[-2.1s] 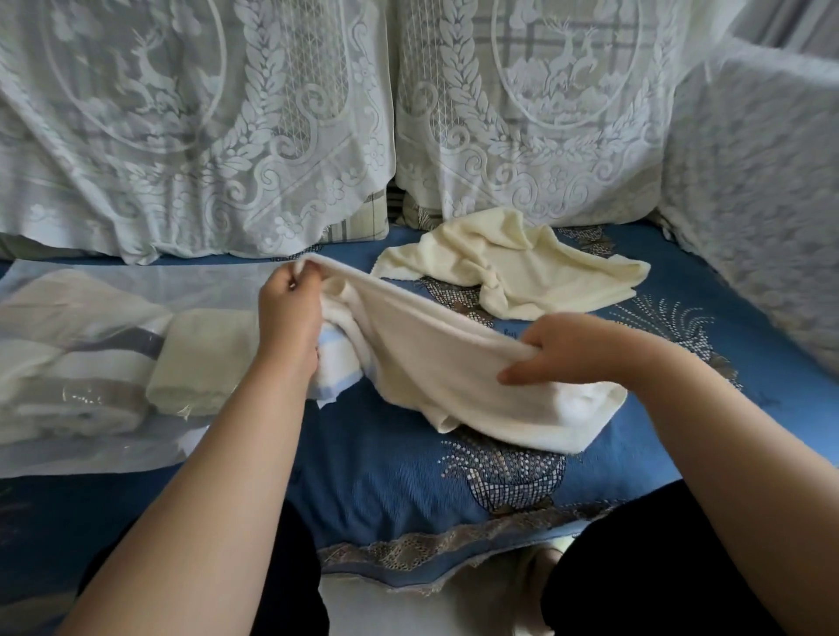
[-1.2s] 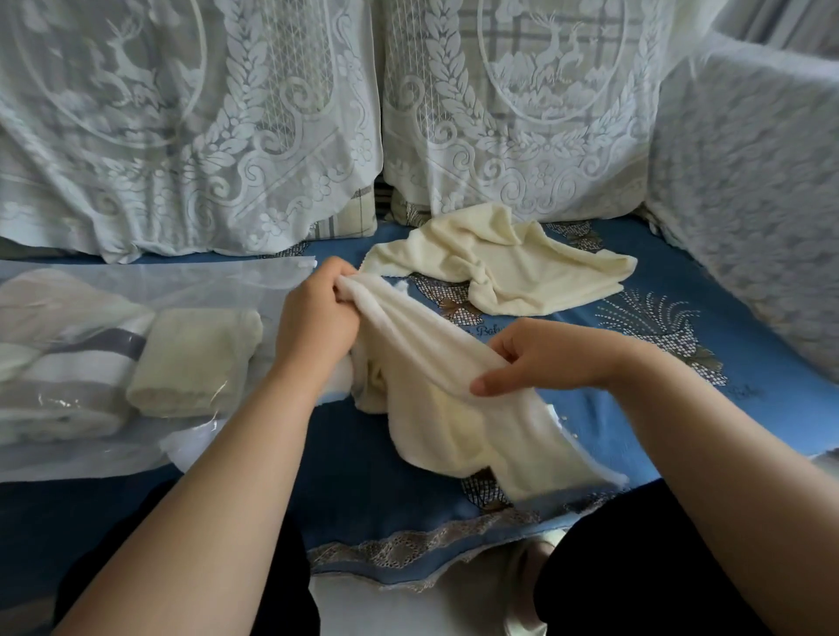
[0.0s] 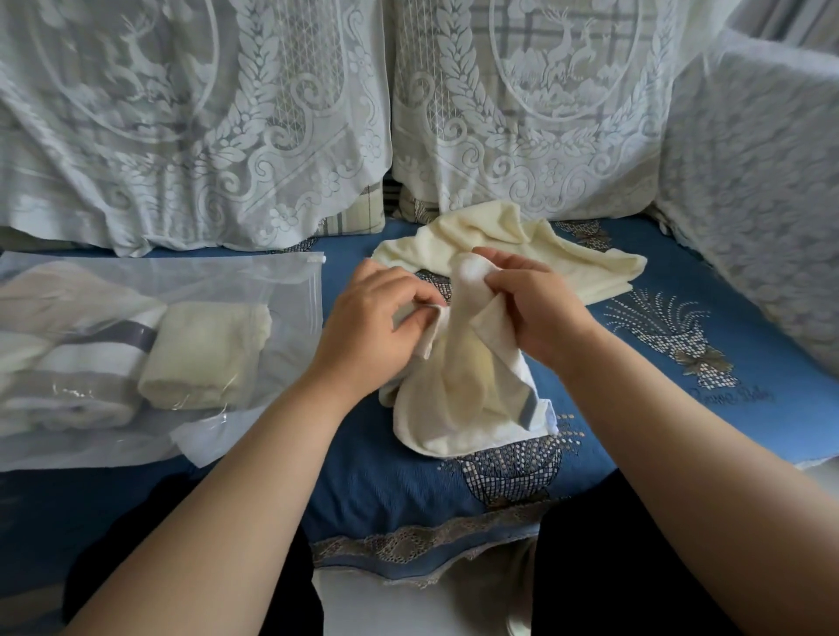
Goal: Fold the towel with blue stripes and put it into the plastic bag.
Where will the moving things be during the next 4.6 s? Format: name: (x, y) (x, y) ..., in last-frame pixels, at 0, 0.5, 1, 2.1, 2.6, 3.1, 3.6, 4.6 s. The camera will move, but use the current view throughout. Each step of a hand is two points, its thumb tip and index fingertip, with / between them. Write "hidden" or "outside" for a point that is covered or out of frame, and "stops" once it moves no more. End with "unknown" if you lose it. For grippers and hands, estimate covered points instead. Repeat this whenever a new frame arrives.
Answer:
white towel with blue stripes: (465, 380) (444, 381) (441, 383) (428, 408) (478, 344) (508, 357) (480, 285) (469, 329)
left hand: (434, 304)/(435, 303) (405, 302)/(408, 303) (407, 326)/(415, 333) (424, 296)/(405, 312) (439, 323)/(415, 346) (436, 327)/(380, 351) (260, 216)/(257, 210) (257, 125)/(268, 80)
right hand: (480, 285)/(463, 259) (453, 322)/(450, 318) (455, 315)/(462, 323) (427, 305)/(420, 330) (533, 229)/(518, 244) (629, 240)/(617, 249) (709, 114)/(690, 138) (727, 217)/(690, 234)

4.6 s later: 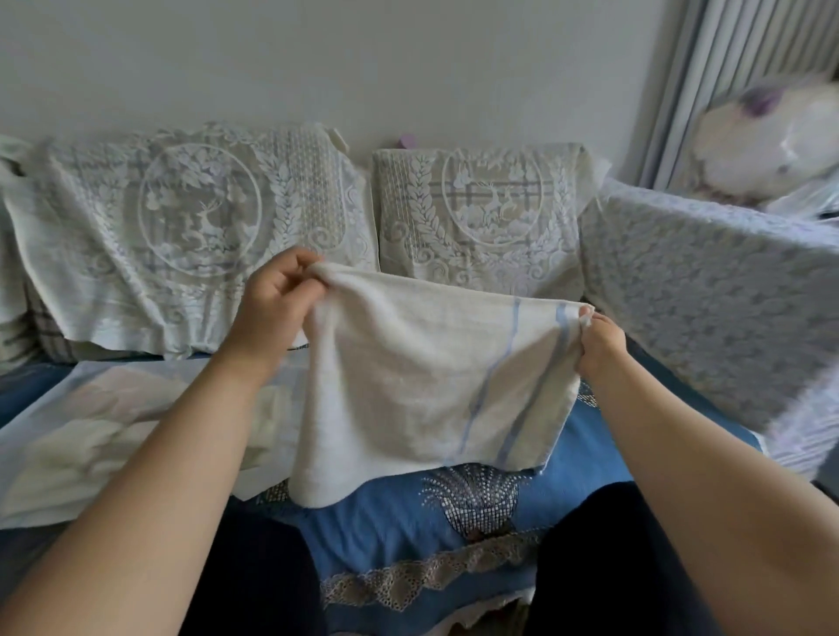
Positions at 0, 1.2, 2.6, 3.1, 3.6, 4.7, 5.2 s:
white towel with blue stripes: (426, 378) (439, 404) (458, 416) (465, 429) (462, 439) (463, 424) (465, 433)
left hand: (319, 281)/(330, 270) (322, 355)/(290, 365) (362, 352)/(350, 338) (366, 391)/(351, 372) (355, 492)/(346, 441) (342, 391)/(327, 399) (351, 415)/(337, 409)
right hand: (583, 305)/(570, 316) (600, 262)/(589, 274) (564, 328)/(568, 334) (573, 356)/(570, 364) (581, 427)/(593, 426) (574, 381)/(585, 388) (561, 401)/(581, 381)

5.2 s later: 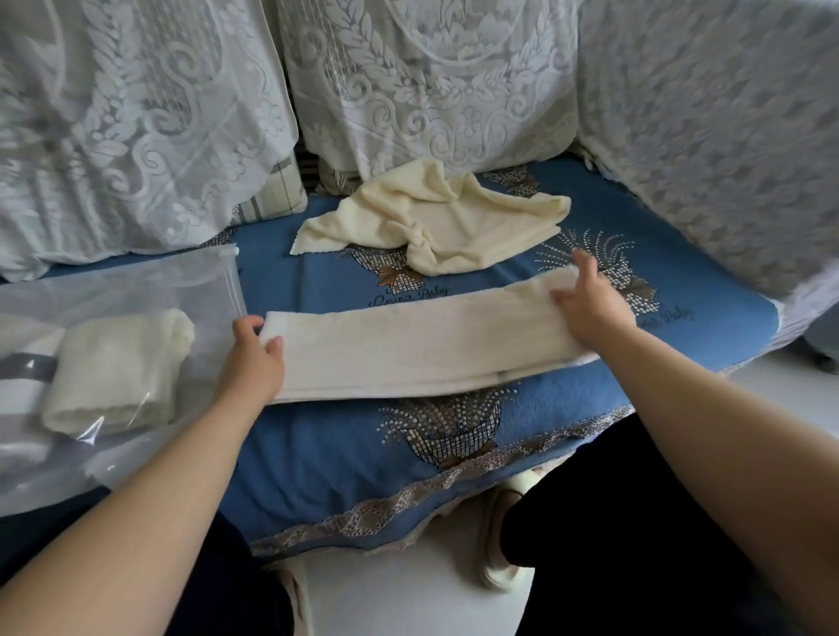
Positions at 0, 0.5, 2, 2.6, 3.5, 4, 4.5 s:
white towel with blue stripes: (433, 344) (458, 343) (423, 349) (464, 339) (330, 322) (248, 329) (188, 346)
clear plastic zip bag: (105, 374) (105, 374) (105, 374) (105, 374) (105, 374) (105, 374) outside
left hand: (277, 339)/(257, 331) (304, 361)/(283, 304) (371, 322)/(375, 310) (436, 346)/(400, 328) (283, 309)/(301, 314) (151, 368)/(103, 313) (61, 327)/(35, 285)
right hand: (555, 290)/(582, 260) (401, 392)/(391, 345) (391, 280)/(376, 304) (480, 301)/(501, 308) (355, 299)/(350, 309) (266, 312)/(276, 321) (190, 340)/(187, 346)

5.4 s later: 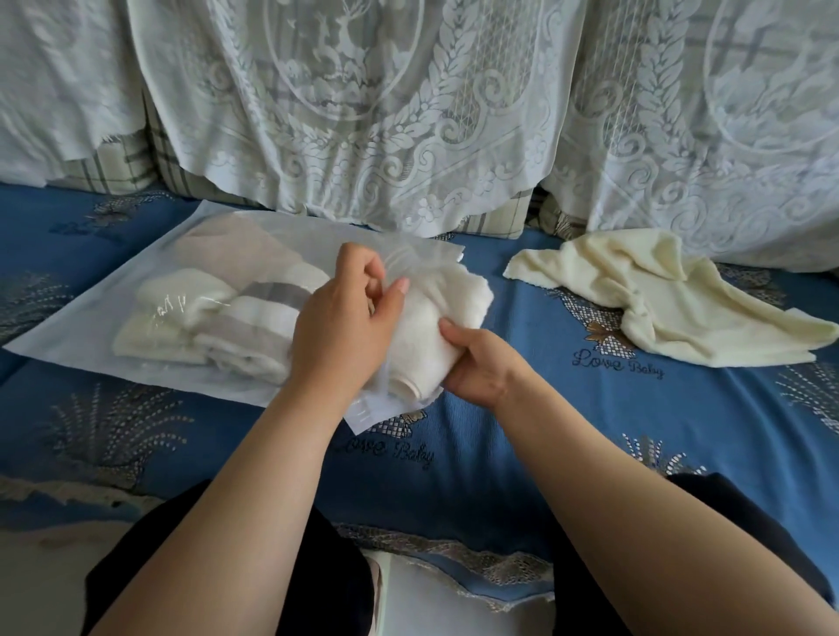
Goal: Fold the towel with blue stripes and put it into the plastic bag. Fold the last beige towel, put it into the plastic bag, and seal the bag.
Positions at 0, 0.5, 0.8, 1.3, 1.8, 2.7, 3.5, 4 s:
white towel with blue stripes: (426, 325) (397, 321) (335, 291) (327, 315) stops
plain beige towel: (666, 296) (666, 296) (666, 296) (666, 296) (666, 296) (636, 330) (589, 374) (605, 371)
clear plastic zip bag: (246, 304) (255, 310) (258, 315) (259, 314) (303, 324) stops
left hand: (403, 277)/(376, 273) (402, 288)/(386, 262) (395, 294)/(389, 258) (406, 299)/(400, 264) (533, 289)/(538, 278) (588, 333)/(589, 329) (555, 300)/(551, 305) (631, 354)/(598, 345)
right hand: (431, 326)/(416, 317) (390, 330)/(386, 330) (379, 317)/(383, 332) (395, 326)/(387, 337) (598, 330)/(606, 321) (630, 354)/(642, 351) (745, 345)/(740, 327) (713, 312)/(698, 312)

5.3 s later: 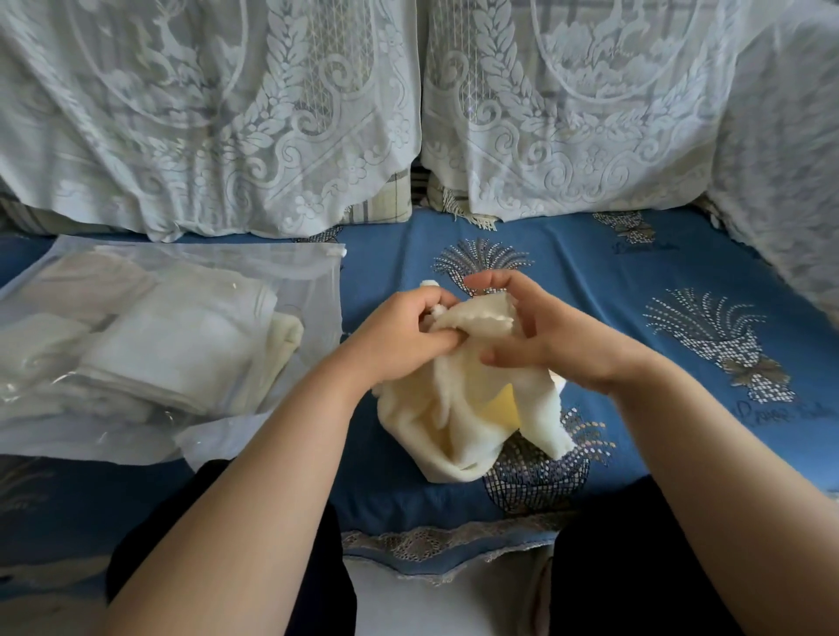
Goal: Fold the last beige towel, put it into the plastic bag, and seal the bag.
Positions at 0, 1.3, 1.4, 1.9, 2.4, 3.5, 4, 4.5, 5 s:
plain beige towel: (465, 391) (483, 394) (483, 393) (484, 371) (494, 333) (534, 358) (550, 370) (521, 347) (504, 366)
left hand: (467, 335)/(466, 321) (479, 316)/(448, 353) (470, 313)/(443, 346) (443, 325)/(436, 320) (400, 278)/(395, 289) (458, 434)/(484, 394) (581, 446)/(552, 405) (507, 275)/(488, 308) (423, 313)/(351, 331)
right hand: (474, 353)/(465, 296) (468, 302)/(489, 300) (463, 296)/(493, 291) (483, 253)/(502, 263) (640, 199)/(643, 226) (661, 225)/(657, 242) (670, 241)/(677, 261) (677, 243)/(690, 269) (768, 216)/(755, 245)

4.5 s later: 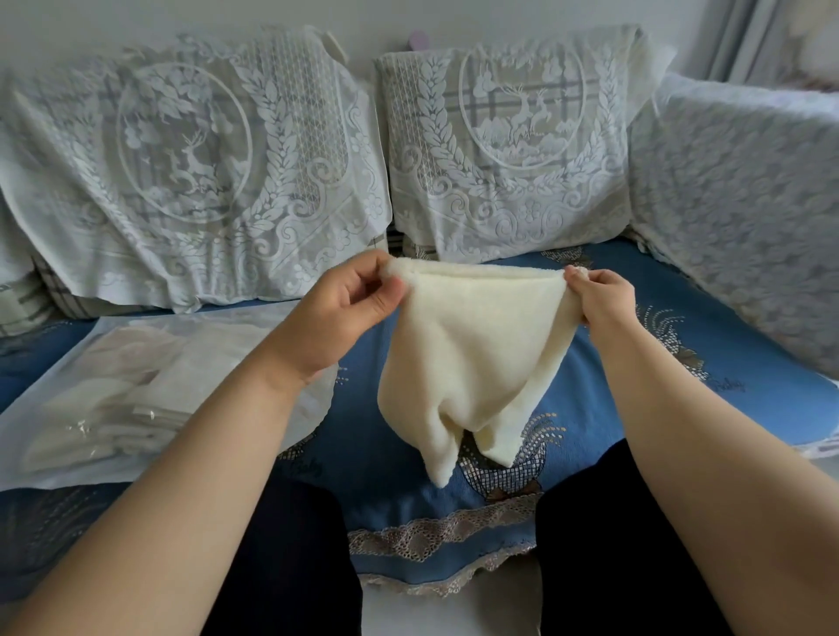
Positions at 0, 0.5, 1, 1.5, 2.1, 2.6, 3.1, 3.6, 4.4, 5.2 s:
plain beige towel: (472, 354) (460, 371) (468, 309) (477, 386) (463, 226) (465, 355) (469, 366) (464, 357) (463, 391) (464, 390)
left hand: (412, 286)/(411, 308) (382, 324)/(337, 342) (311, 212)/(318, 205) (298, 260)/(322, 280) (291, 124)/(300, 137) (375, 400)/(375, 389) (440, 452)/(446, 420) (413, 419)/(433, 408) (406, 385)/(405, 393) (374, 402)/(366, 400)
right hand: (566, 265)/(577, 281) (602, 240)/(599, 259) (653, 185)/(648, 201) (636, 225)/(639, 240) (632, 111)/(624, 100) (572, 385)/(563, 395) (490, 459)/(467, 417) (547, 425)/(516, 404) (520, 387)/(528, 382) (529, 377)/(538, 374)

